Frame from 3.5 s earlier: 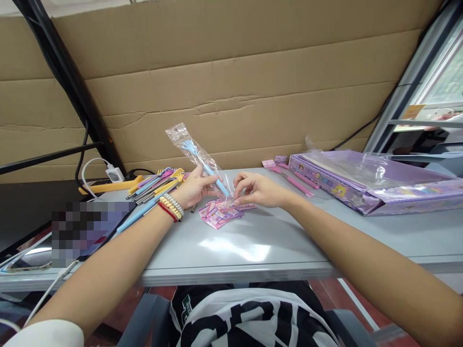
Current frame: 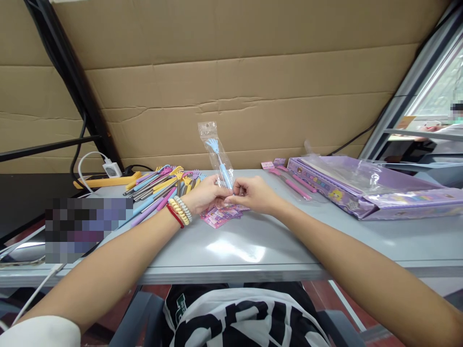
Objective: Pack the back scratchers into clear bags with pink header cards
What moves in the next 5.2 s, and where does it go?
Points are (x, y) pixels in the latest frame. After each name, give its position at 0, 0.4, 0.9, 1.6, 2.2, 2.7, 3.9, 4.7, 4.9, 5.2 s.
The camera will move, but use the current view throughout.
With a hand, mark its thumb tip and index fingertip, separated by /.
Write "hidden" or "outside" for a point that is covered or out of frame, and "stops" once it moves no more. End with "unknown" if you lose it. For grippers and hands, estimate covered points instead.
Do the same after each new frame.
blue back scratcher in a clear bag: (218, 161) (193, 141) (221, 159) (225, 185) (226, 184) (226, 182) (228, 179) stops
pink header card: hidden (228, 201) (239, 189) (262, 165) (266, 166) (270, 165) (274, 159) (271, 168) stops
left hand: (237, 194)/(234, 184) (207, 174)/(205, 167) (210, 188)/(211, 185) (201, 202)/(213, 201) (201, 202)/(207, 203) (201, 201)/(204, 200) stops
right hand: (226, 201)/(239, 196) (226, 205)/(224, 199) (239, 184)/(245, 188) (262, 170)/(267, 173) (267, 166)/(275, 170) (273, 162)/(278, 159) (276, 153)/(280, 153) (273, 171)/(270, 164) stops

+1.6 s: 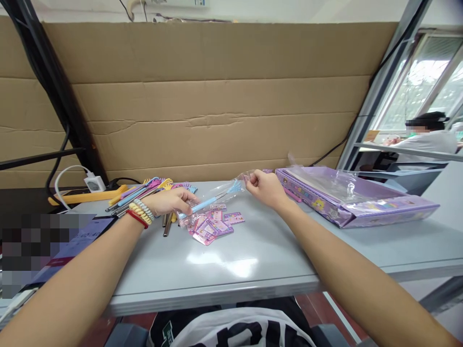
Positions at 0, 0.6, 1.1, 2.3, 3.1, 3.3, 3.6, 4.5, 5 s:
blue back scratcher in a clear bag: (215, 198) (216, 197) (215, 195) (217, 192) (219, 194) (219, 193) (219, 193) (219, 197) (228, 199)
pink header card: (250, 177) (253, 178) (258, 177) (261, 171) (259, 180) (259, 178) (257, 180) stops
left hand: (190, 217)/(203, 215) (190, 217)/(196, 218) (190, 215)/(193, 215) (191, 216)/(194, 213) (191, 216)/(196, 214) (192, 215)/(194, 213) (191, 216)/(194, 214) (192, 217)/(195, 215) (209, 219)/(216, 218)
right hand: (250, 182)/(255, 185) (255, 178)/(262, 182) (260, 174)/(265, 171) (262, 166)/(266, 166) (260, 183)/(258, 176) (258, 183)/(260, 172) (257, 182)/(259, 173) (259, 190)/(259, 181) (250, 174)/(248, 177)

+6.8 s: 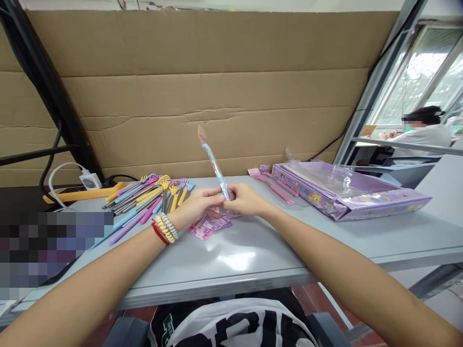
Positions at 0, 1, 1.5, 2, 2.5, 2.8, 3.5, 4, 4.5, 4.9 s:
blue back scratcher in a clear bag: (216, 168) (279, 184) (275, 181) (268, 177) hidden hidden hidden (282, 187) stops
pink header card: (202, 135) (263, 168) stops
telescopic metal back scratcher with blue claw: hidden hidden hidden hidden (186, 201) (186, 201) (188, 199) (222, 192) (227, 184) (226, 189)
left hand: (228, 199)/(233, 195) (211, 202)/(211, 192) (208, 204)/(208, 194) (204, 202)/(207, 201) (178, 192)/(180, 193) (183, 194)/(177, 201) (193, 200)/(185, 204) (215, 197)/(213, 199) (137, 211)/(130, 206) (135, 207)/(137, 205)
right hand: (223, 205)/(233, 200) (281, 194)/(286, 188) (279, 187)/(279, 186) (271, 186)/(272, 187) (245, 202)/(245, 200) (247, 204)/(246, 200) (246, 204)/(245, 200) (225, 196)/(228, 193) (238, 187)/(244, 190) (236, 191)/(244, 195)

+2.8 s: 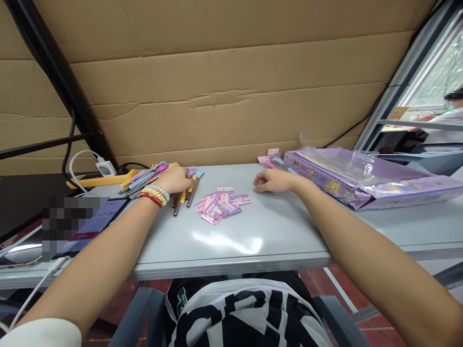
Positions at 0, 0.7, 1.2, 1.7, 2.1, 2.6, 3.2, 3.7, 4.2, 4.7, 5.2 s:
telescopic metal back scratcher with blue claw: (195, 188) (197, 185) (231, 179) (235, 170) (234, 176) (229, 175) (230, 172) (231, 170) (230, 175) (231, 175) (234, 175)
light blue handle sleeve: hidden hidden hidden hidden (137, 202) (194, 177) (196, 172) (199, 167) (198, 172) hidden hidden
left hand: (192, 181)/(186, 188) (201, 187)/(194, 190) (224, 183)/(221, 186) (149, 196)/(142, 191) (147, 192)/(149, 190) (195, 180)/(205, 169) (201, 174)/(206, 166) (201, 170)/(207, 166) (204, 172)/(208, 171) (203, 175)/(208, 175) (205, 180)/(214, 175)
right hand: (256, 191)/(255, 187) (255, 191)/(254, 188) (233, 183)/(237, 180) (247, 174)/(254, 177) (245, 178)/(253, 182) (243, 178)/(252, 182) (244, 175)/(255, 181) (244, 175)/(256, 181) (245, 177)/(258, 182) (245, 176)/(260, 181) (246, 176)/(256, 178)

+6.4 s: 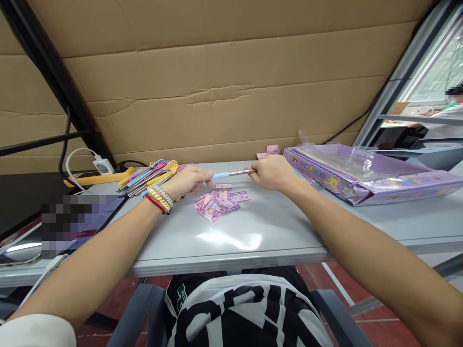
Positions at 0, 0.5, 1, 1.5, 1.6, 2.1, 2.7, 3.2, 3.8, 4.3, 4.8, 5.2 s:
telescopic metal back scratcher with blue claw: (237, 173) (234, 177) (237, 177) (232, 185) (232, 183) (234, 144) (233, 144) (217, 154) (225, 145) (231, 148) (214, 162) (226, 168)
light blue handle sleeve: (217, 175) (224, 178) (227, 178) (222, 186) (209, 180) (145, 151) (133, 157) (177, 166) (149, 154) (133, 159) (172, 165) (156, 164)
left hand: (215, 173)/(210, 188) (224, 184)/(210, 186) (227, 178)/(216, 192) (227, 187)/(220, 191) (225, 187)/(225, 188) (166, 149)/(171, 151) (155, 156)/(158, 157) (212, 159)/(210, 162) (176, 152)/(177, 155) (159, 158)/(159, 158) (200, 163)/(198, 162) (226, 170)/(221, 174)
right hand: (251, 171)/(256, 175) (247, 177)/(250, 184) (246, 179)/(249, 186) (237, 187)/(241, 190) (235, 187)/(232, 183) (303, 134)/(313, 137) (340, 122)/(339, 128) (236, 148)/(239, 150) (298, 132)/(291, 141) (338, 127)/(329, 132) (250, 147)/(245, 148) (234, 155)/(236, 161)

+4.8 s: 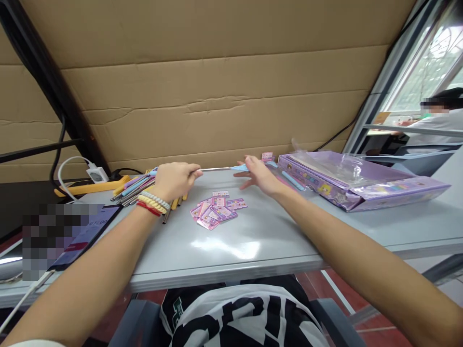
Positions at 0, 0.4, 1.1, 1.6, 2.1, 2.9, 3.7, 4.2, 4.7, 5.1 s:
telescopic metal back scratcher with blue claw: (211, 170) (222, 176) (226, 157) (223, 160) (211, 178) (215, 186) (209, 186) (209, 188) (209, 187) (209, 183)
light blue handle sleeve: (168, 173) (152, 172) (125, 170) (138, 171) (161, 188) (192, 191) (197, 189) (198, 190) (198, 189) (197, 185)
empty clear plastic bag: hidden hidden hidden hidden hidden hidden (314, 160) (284, 167) (248, 175) (250, 173)
left hand: (197, 171)/(195, 169) (223, 178)/(217, 181) (145, 158)/(142, 170) (163, 159)/(160, 171) (205, 171)/(194, 186) (214, 187)/(204, 194) (213, 191)/(200, 197) (214, 192)/(200, 198) (209, 190)/(201, 194) (210, 184)/(202, 190)
right hand: (246, 154)/(241, 155) (230, 163)/(232, 168) (324, 142)/(324, 141) (330, 124)/(298, 131) (261, 149)/(239, 140) (240, 178)/(237, 182) (321, 170)/(327, 168) unknown

